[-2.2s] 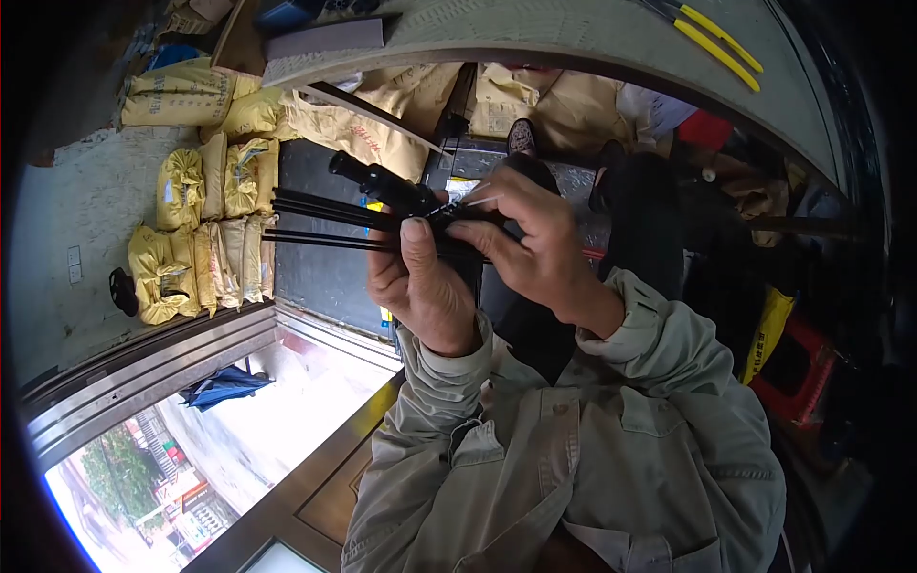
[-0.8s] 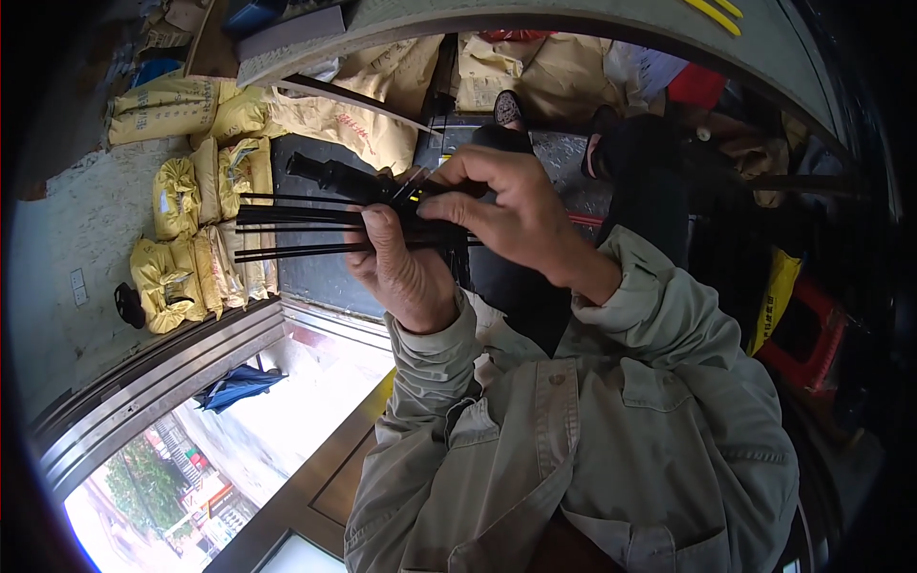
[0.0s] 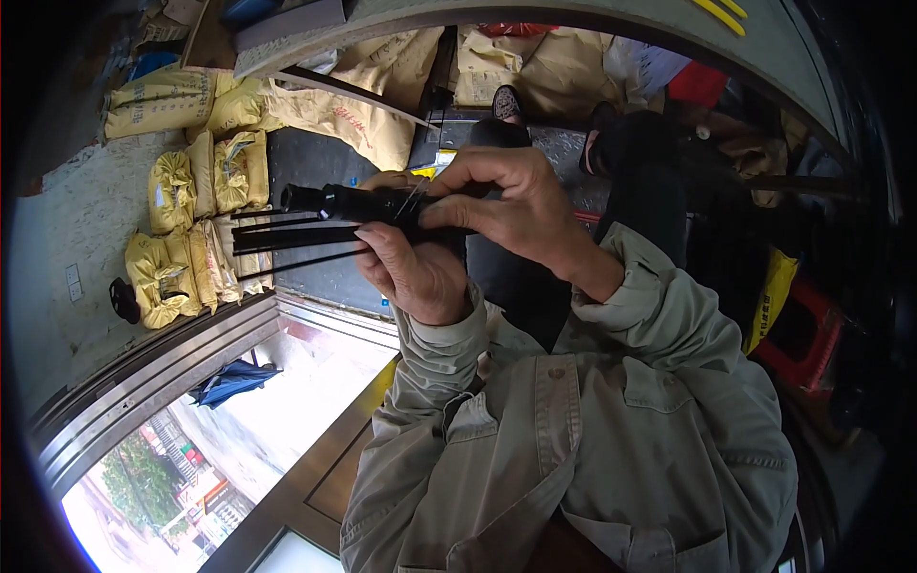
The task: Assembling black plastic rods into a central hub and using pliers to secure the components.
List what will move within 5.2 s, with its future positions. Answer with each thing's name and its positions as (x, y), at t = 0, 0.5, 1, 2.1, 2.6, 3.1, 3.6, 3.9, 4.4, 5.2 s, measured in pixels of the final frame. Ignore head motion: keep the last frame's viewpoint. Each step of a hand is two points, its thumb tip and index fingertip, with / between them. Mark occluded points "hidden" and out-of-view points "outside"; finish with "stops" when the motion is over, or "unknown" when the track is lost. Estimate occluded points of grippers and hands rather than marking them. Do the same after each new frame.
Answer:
black rod bundle with tubular hub: (401, 222) (387, 238) (405, 251) (482, 175) (495, 148) (484, 122) (495, 117) (496, 132) (500, 234) (498, 251)
yellow-handled pliers: (709, 9) (709, 9) (709, 9) (709, 9) outside (626, 72) (626, 99) (618, 120) (653, 246) (652, 252)
left hand: (357, 231)/(380, 178) (352, 259)/(402, 201) (390, 280)/(429, 215) (533, 165)/(514, 138) (526, 145)/(508, 123) (507, 145)/(492, 87) (513, 143)/(472, 87) (525, 161)/(489, 98) (564, 300)/(575, 189) (560, 313)/(575, 213)
right hand: (429, 222)/(435, 199) (430, 244)/(447, 217) (449, 253)/(443, 190) outside (696, 60)/(684, 59) (669, 43)/(648, 25) (659, 49)/(658, 40) (679, 102)/(669, 77) (707, 308)/(665, 244) (732, 342)/(679, 264)

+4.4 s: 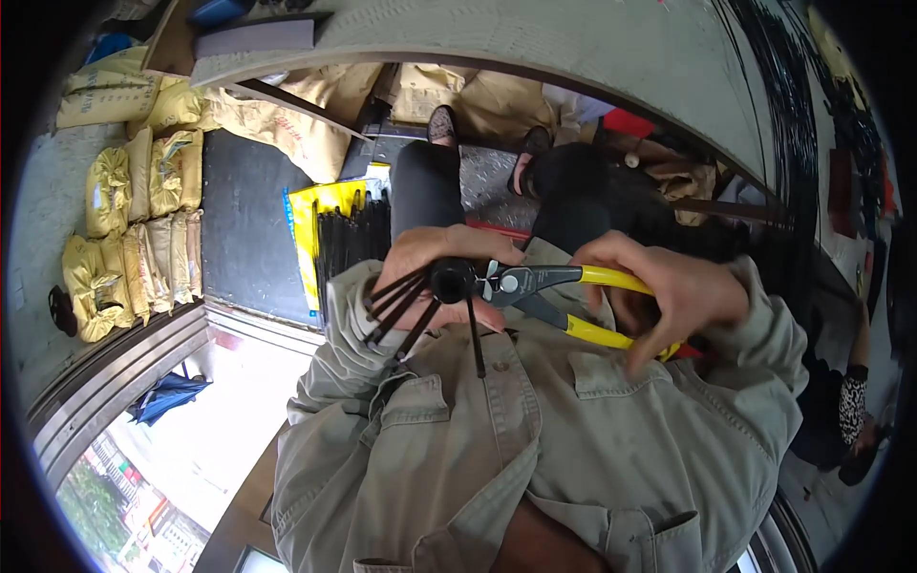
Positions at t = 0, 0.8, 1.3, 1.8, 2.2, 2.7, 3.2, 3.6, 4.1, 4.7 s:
black rod bundle with tubular hub: (447, 285) (444, 298) (428, 279) (399, 260) (364, 268) (365, 263) (380, 261) (388, 254) (373, 257) (385, 292)
yellow-handled pliers: (573, 298) (571, 304) (546, 248) (490, 247) (496, 202) (487, 215) (481, 176) (464, 209) (509, 196) (523, 288)
left hand: (499, 337)/(512, 250) (495, 346)/(510, 269) (493, 332)/(478, 231) (376, 284)/(421, 189) (432, 249)/(356, 161) (424, 247)/(350, 167) (444, 241)/(366, 157) (439, 235)/(368, 163) (448, 254)/(367, 155) (452, 326)/(448, 205)
right hand: (618, 340)/(584, 289) (637, 367)/(594, 306) (607, 261)/(589, 220) (509, 260)/(502, 239) (524, 192)/(507, 163) (503, 217)/(490, 184) (445, 263)/(447, 209) (455, 246)/(473, 212) (532, 179)/(522, 157) (567, 314)/(528, 276)

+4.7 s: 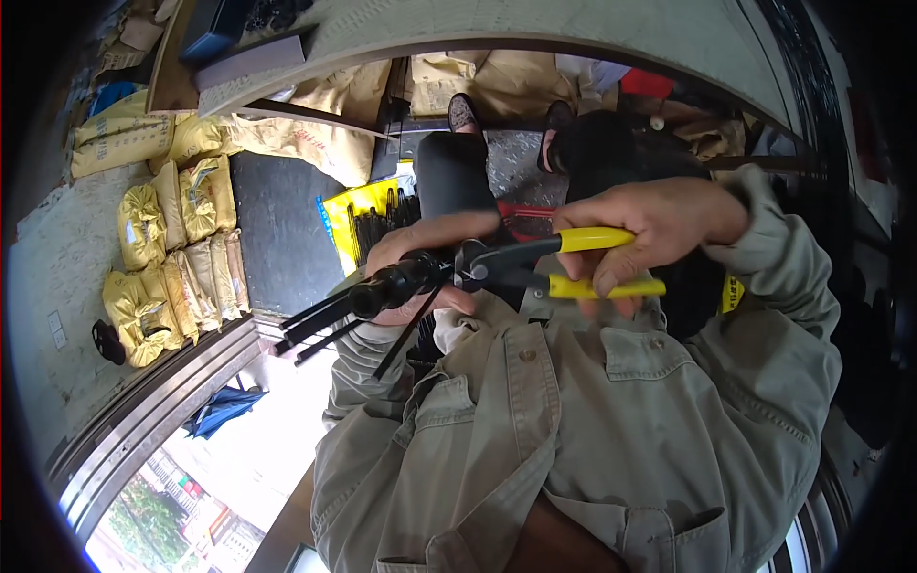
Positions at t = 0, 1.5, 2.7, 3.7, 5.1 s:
black rod bundle with tubular hub: (408, 282) (395, 198) (369, 198) (381, 183) (428, 236)
yellow-handled pliers: (552, 266) (528, 248) (480, 146) outside (544, 95)
left hand: (480, 311)/(463, 189) (353, 232)/(461, 173) (327, 201)/(392, 161) (361, 183)/(421, 150) (427, 246)/(456, 177)
right hand: (600, 290)/(556, 253) (563, 297)/(572, 297) (515, 147)/(521, 121) outside (491, 231)/(481, 206)

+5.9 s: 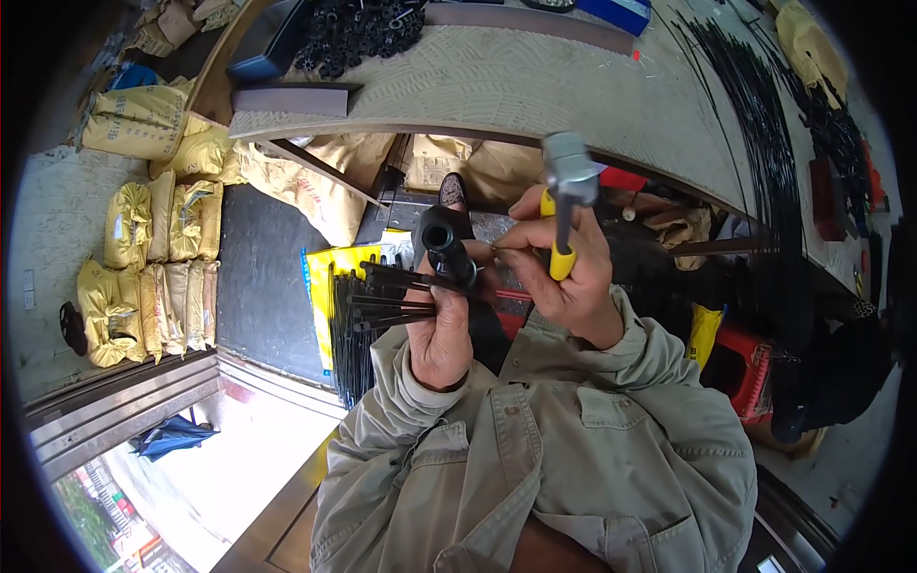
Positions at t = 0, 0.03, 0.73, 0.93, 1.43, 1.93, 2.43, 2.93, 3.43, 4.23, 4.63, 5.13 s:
black rod bundle with tubular hub: (449, 275) (449, 275) (448, 285) (456, 290) (450, 294) (413, 283) (436, 289) (432, 302) (452, 309) (452, 244) (492, 252) (490, 242)
yellow-handled pliers: (562, 218) (555, 215) (579, 204) (571, 214) (552, 227) (564, 271) (549, 261) (531, 286) (554, 301) (607, 89) stops
left hand: (441, 283)/(483, 245) (442, 283)/(482, 243) (440, 296)/(482, 259) (443, 301)/(481, 265) (442, 306)/(475, 262) (417, 294)/(463, 264) (424, 302)/(470, 257) (424, 315)/(465, 263) (446, 325)/(485, 280) (283, 238)/(310, 201) (517, 273)/(504, 214) (502, 249)/(478, 204)
right hand: (507, 249)/(515, 232) (510, 247)/(517, 230) (509, 292)/(513, 266) (498, 302)/(499, 274) (481, 301)/(484, 278) (577, 267)/(571, 257) (576, 255)/(570, 236) (569, 288)/(560, 269) (590, 328)/(571, 311) (577, 251)/(552, 217) (477, 264)/(484, 255) (504, 263)/(508, 229)

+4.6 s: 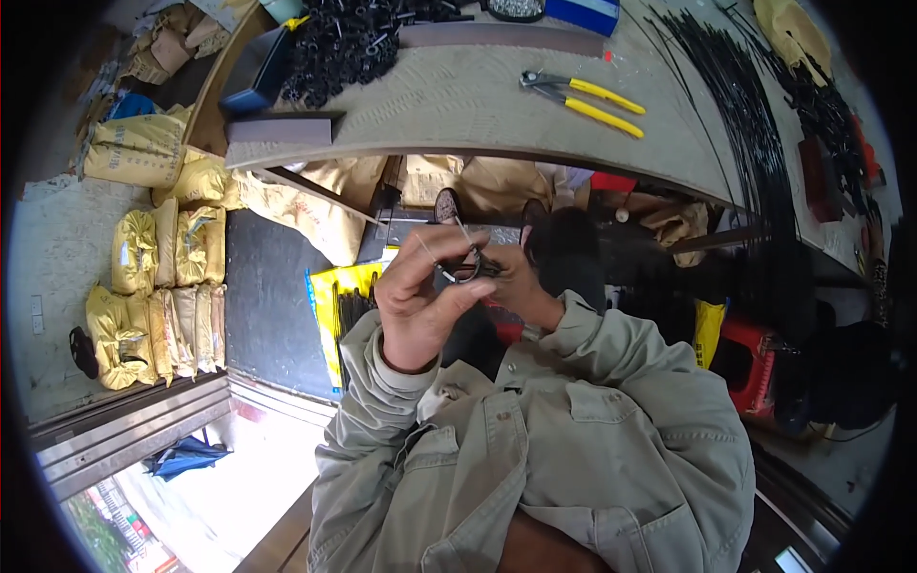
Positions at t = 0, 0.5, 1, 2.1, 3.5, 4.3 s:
black rod bundle with tubular hub: (470, 269) (460, 262) (442, 252) (429, 221) (502, 211) (480, 214)
short round black plastic hub: hidden hidden hidden (412, 181) (501, 186) (480, 200)
left hand: (487, 288)/(471, 234) (471, 267)/(444, 228) (458, 263)/(443, 232) (451, 233)/(432, 205) (518, 220)/(499, 193) (474, 226)/(457, 189)
right hand: (461, 281)/(468, 273) (473, 280)/(479, 247) (469, 265)/(469, 234) (415, 154)/(403, 154) (519, 205)/(517, 171) (495, 215)/(505, 187)

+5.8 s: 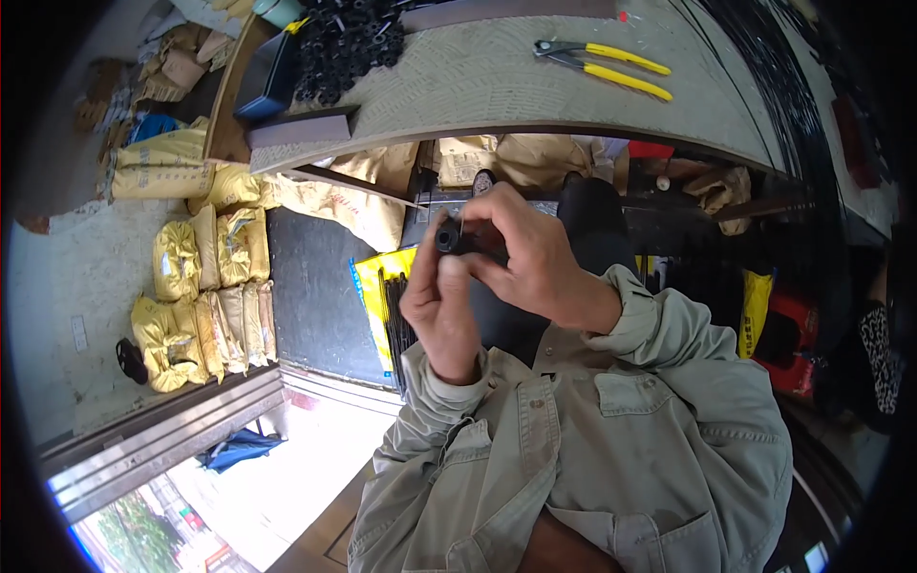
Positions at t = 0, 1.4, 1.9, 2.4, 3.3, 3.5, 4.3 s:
black rod bundle with tubular hub: (466, 244) (453, 272) (456, 257) (455, 269) (488, 308) (494, 312) (449, 256)
yellow-handled pliers: (599, 64) (607, 47) (548, 197) (548, 246) (584, 290) (592, 311) (556, 236)
short round black plastic hub: (451, 238) (447, 264) (452, 251) (449, 268) (482, 307) (489, 312) (445, 253)
left hand: (452, 261)/(441, 226) (427, 291)/(482, 262) (439, 262)/(477, 252) (460, 278)/(472, 241) (526, 359)/(527, 272) (524, 361)/(533, 285) (434, 272)/(470, 217)
right hand: (466, 261)/(463, 227) (619, 75)/(630, 76) (550, 141)/(518, 150) (570, 245)/(553, 222) (630, 295)/(597, 258) (641, 334)/(595, 292) (549, 264)/(541, 248)

